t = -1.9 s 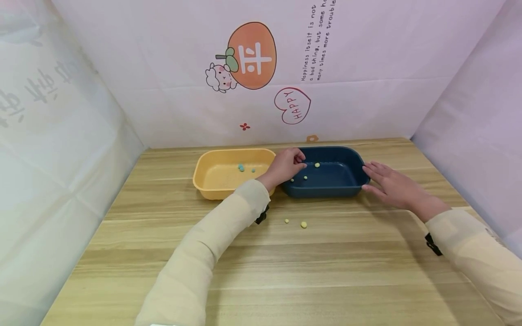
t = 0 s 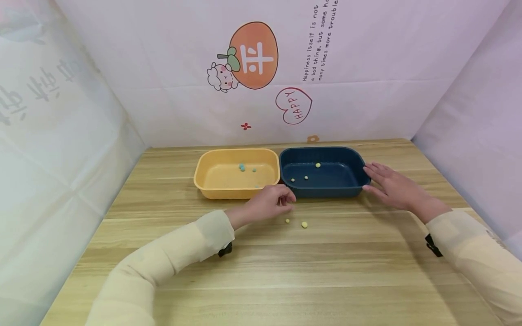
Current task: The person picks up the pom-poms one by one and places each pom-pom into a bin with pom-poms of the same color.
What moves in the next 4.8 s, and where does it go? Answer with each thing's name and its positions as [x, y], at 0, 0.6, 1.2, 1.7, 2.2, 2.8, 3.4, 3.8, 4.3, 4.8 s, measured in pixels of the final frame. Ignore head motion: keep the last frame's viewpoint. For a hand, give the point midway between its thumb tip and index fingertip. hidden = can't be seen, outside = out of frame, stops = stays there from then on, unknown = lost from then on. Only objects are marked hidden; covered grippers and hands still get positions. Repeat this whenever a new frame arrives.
small yellow pom-pom: [288, 221] [288, 221] [288, 220] [288, 220] hidden hidden hidden [307, 173] [311, 161] [309, 171]
left hand: [299, 206] [297, 216] [297, 223] [298, 223] [298, 223] [304, 207] [312, 189] [315, 175] [319, 162] [315, 161]

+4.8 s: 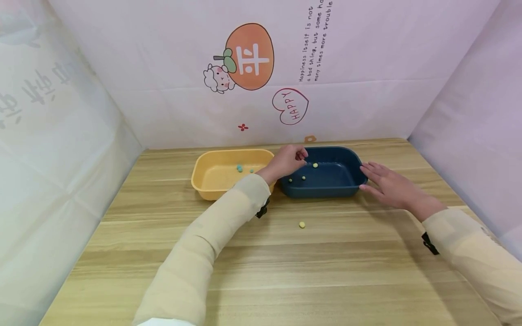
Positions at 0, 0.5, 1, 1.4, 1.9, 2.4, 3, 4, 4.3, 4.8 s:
larger yellow pom-pom: [302, 225] [302, 225] [302, 225] [302, 225] [302, 225] [302, 224] [303, 225] [306, 188] [305, 171] [301, 162]
left hand: [312, 161] [311, 161] [316, 173] [315, 197] [311, 222] [311, 227] [311, 227] [315, 190] [313, 172] [308, 163]

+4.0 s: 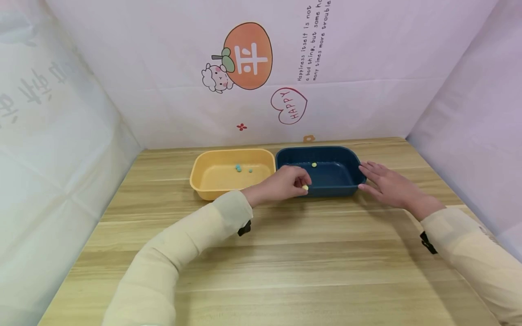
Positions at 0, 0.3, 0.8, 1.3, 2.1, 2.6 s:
larger yellow pom-pom: [305, 187] [303, 170] [299, 162] [294, 170] stops
left hand: [314, 189] [312, 171] [307, 163] [305, 161] [295, 161] [286, 166]

